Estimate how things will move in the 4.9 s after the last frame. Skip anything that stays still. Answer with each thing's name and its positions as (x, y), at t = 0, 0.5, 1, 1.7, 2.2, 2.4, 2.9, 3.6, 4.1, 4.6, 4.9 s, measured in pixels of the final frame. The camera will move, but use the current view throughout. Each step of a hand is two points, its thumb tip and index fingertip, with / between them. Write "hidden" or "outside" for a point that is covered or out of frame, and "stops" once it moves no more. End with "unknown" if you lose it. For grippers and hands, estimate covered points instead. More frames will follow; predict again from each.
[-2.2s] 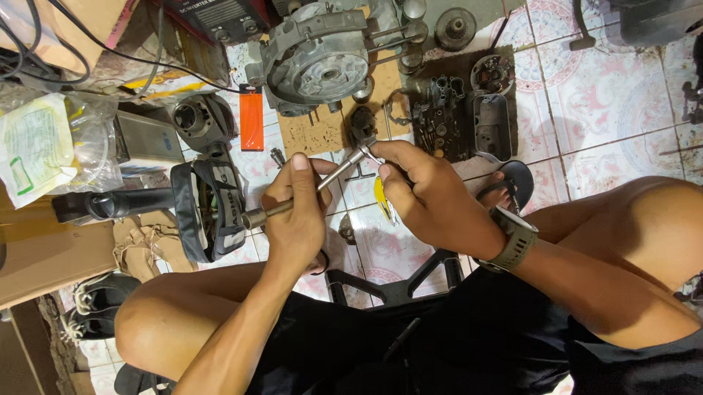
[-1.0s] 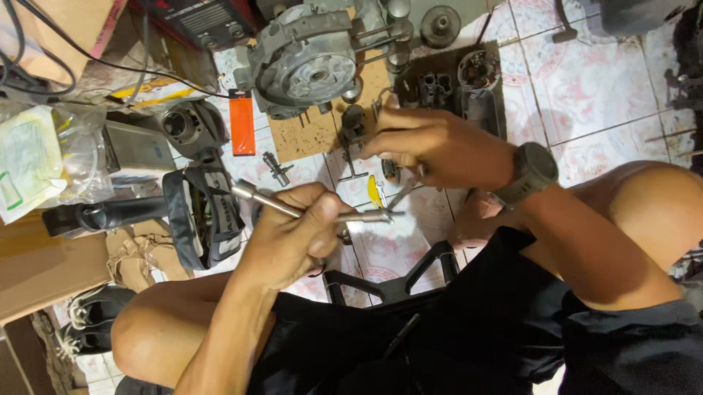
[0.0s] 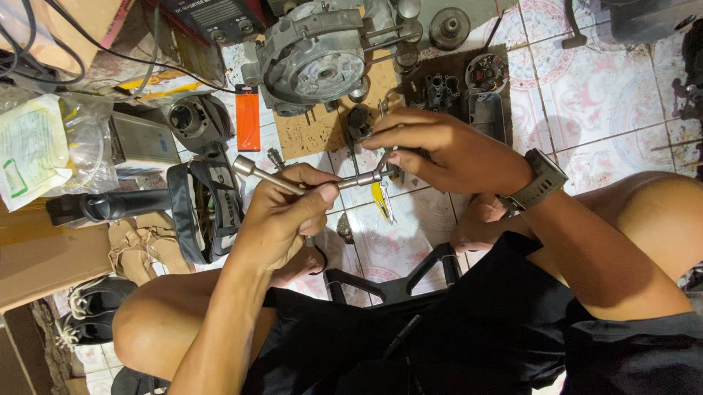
Y-shaped metal socket wrench: (311, 195) (322, 192) (295, 172) (313, 186) (324, 187) (320, 187) (287, 171) (295, 177) (340, 200) (304, 176) (287, 170)
silver combination spanner: (386, 159) (394, 142) (378, 139) (396, 159) (402, 128) (402, 127) (375, 147) (384, 147) (409, 143) (394, 140) (368, 142)
left hand: (331, 192)/(335, 187) (347, 186)/(351, 181) (315, 160)/(318, 157) (338, 181)/(343, 177) (349, 181)/(348, 177) (345, 182)/(345, 177) (305, 157)/(307, 151) (316, 163)/(322, 157) (369, 199)/(373, 187) (324, 163)/(327, 156) (306, 154)/(310, 150)
right hand: (394, 154)/(362, 148) (391, 119)/(391, 58) (390, 149)/(388, 130) (405, 167)/(395, 144) (406, 117)/(406, 82) (404, 121)/(412, 71) (394, 176)/(392, 155) (398, 163)/(389, 152) (406, 120)/(395, 98) (395, 148)/(401, 135) (397, 172)/(391, 164)

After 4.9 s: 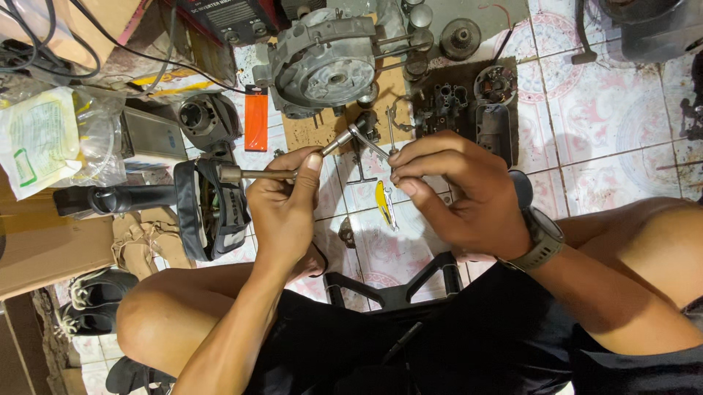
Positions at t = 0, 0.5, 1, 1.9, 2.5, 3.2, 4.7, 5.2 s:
Y-shaped metal socket wrench: (295, 173) (308, 184) (345, 201) (290, 173) (343, 202) (320, 186) (314, 184) (293, 174)
silver combination spanner: (379, 151) (396, 153) (424, 146) (380, 154) (421, 153) (412, 154) (404, 151) (385, 163)
left hand: (315, 159)/(319, 154) (332, 173)/(339, 167) (371, 198)/(374, 193) (310, 158)/(315, 155) (369, 197)/(376, 191) (344, 176)/(346, 174) (339, 175)/(342, 175) (318, 162)/(325, 159)
right hand: (405, 182)/(401, 174) (406, 165)/(399, 141) (422, 126)/(411, 100) (407, 193)/(396, 177) (422, 148)/(417, 156) (417, 165)/(410, 155) (416, 161)/(405, 139) (404, 189)/(400, 167)

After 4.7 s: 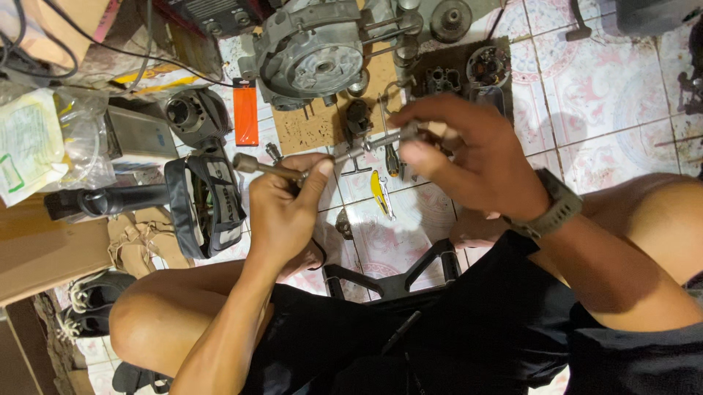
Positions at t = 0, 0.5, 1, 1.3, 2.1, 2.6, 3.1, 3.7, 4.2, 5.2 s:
Y-shaped metal socket wrench: (302, 176) (279, 166) (332, 191) (311, 176) (308, 180) (324, 182) (291, 168) (306, 179) (313, 175) (322, 191)
silver combination spanner: (392, 137) (374, 150) (414, 131) (397, 132) (397, 152) (407, 127) (379, 136) (390, 145) (397, 133) (400, 147)
left hand: (327, 165)/(331, 165) (303, 152)/(312, 149) (356, 187)/(361, 184) (333, 164)/(339, 165) (333, 170)/(339, 168) (350, 177)/(352, 176) (311, 153)/(313, 148) (329, 167)/(337, 161) (336, 166)/(340, 165) (350, 188)/(354, 179)
right hand: (405, 147)/(392, 124) (395, 177)/(389, 154) (417, 107)/(399, 92) (413, 127)/(392, 109) (399, 158)/(392, 147) (411, 108)/(403, 85) (410, 162)/(394, 140) (408, 147)/(398, 124) (415, 133)/(395, 106) (408, 133)/(391, 122)

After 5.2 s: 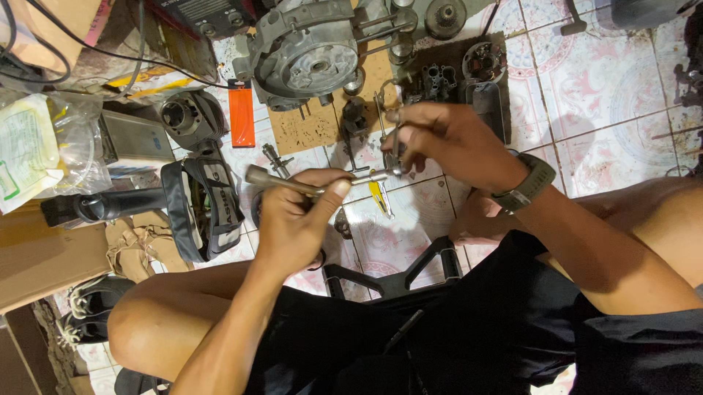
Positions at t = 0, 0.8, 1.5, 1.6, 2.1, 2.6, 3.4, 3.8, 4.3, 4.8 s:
Y-shaped metal socket wrench: (319, 191) (292, 169) (311, 193) (322, 196) (308, 182) (280, 170) (308, 179) (279, 168) (318, 188) (318, 183)
silver combination spanner: (397, 145) (374, 148) (395, 149) (402, 146) (391, 157) (372, 150) (394, 139) (373, 147) (402, 139) (402, 141)
left hand: (346, 187)/(350, 179) (313, 159)/(316, 155) (335, 186)/(342, 179) (346, 194)/(352, 186) (332, 173)/(335, 172) (303, 156)/(310, 155) (331, 168)/(334, 168) (297, 152)/(303, 152) (345, 181)/(348, 176) (341, 173)/(347, 169)
right hand: (404, 131)/(387, 120) (409, 171)/(398, 159) (402, 143)/(389, 141) (410, 122)/(391, 114) (422, 146)/(399, 149) (391, 187)/(377, 155) (412, 140)/(408, 106) (396, 184)/(385, 165) (408, 138)/(389, 112) (412, 139)/(413, 107)

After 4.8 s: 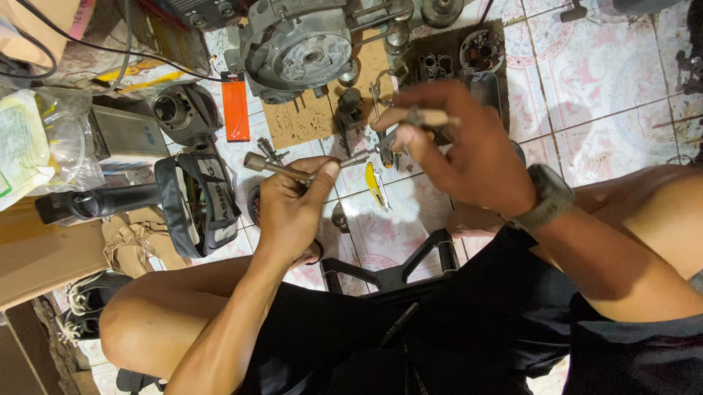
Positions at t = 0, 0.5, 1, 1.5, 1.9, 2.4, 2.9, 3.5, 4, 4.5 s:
Y-shaped metal socket wrench: (310, 178) (293, 167) (287, 169) (319, 186) (309, 177) (296, 170) (297, 176) (315, 185) (302, 171) (315, 186)
silver combination spanner: (393, 133) (388, 127) (375, 143) (397, 129) (389, 133) (387, 135) (389, 141) (393, 144) (381, 150) (394, 142)
left hand: (334, 167)/(339, 163) (313, 151)/(315, 148) (309, 153)/(313, 148) (346, 182)/(350, 174) (332, 166)/(336, 165) (316, 154)/(315, 149) (321, 166)/(325, 163) (337, 178)/(331, 204) (326, 161)/(328, 153) (342, 183)/(342, 185)
right hand: (403, 131)/(405, 98) (394, 169)/(391, 157) (388, 162)/(386, 158) (404, 132)/(384, 101) (401, 134)/(426, 114) (396, 148)/(401, 135) (386, 147)/(380, 119) (407, 132)/(402, 125) (387, 166)/(390, 163) (398, 129)/(391, 126)

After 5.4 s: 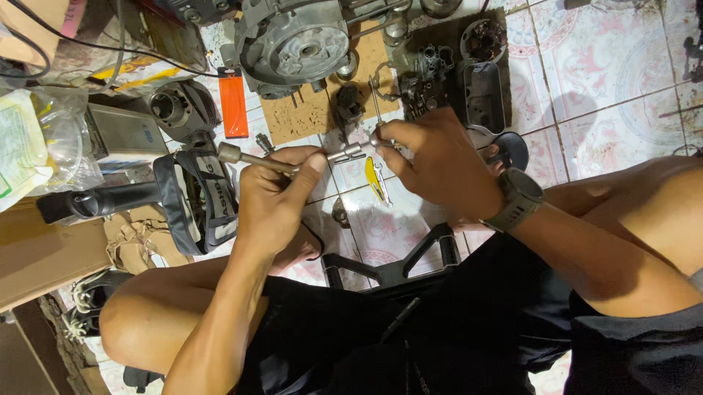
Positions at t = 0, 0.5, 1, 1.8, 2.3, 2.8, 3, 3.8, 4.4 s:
Y-shaped metal socket wrench: (293, 170) (308, 181) (287, 168) (303, 182) (280, 169) (304, 183) (303, 180) (292, 174) (298, 179)
silver combination spanner: (386, 142) (384, 139) (367, 135) (384, 138) (372, 141) (388, 140) (387, 138) (388, 141) (378, 139)
left hand: (320, 160)/(324, 155) (334, 175)/(333, 177) (309, 155)/(305, 149) (329, 179)/(328, 177) (303, 154)/(301, 146) (332, 178)/(333, 178) (329, 176)/(329, 175) (318, 165)/(323, 162) (323, 170)/(320, 168)
right hand: (385, 151)/(378, 142) (403, 110)/(389, 115) (380, 149)/(373, 128) (395, 110)/(384, 112) (380, 153)/(373, 130) (398, 124)/(381, 130) (397, 106)/(393, 107) (381, 145)/(379, 135) (404, 109)/(393, 114)

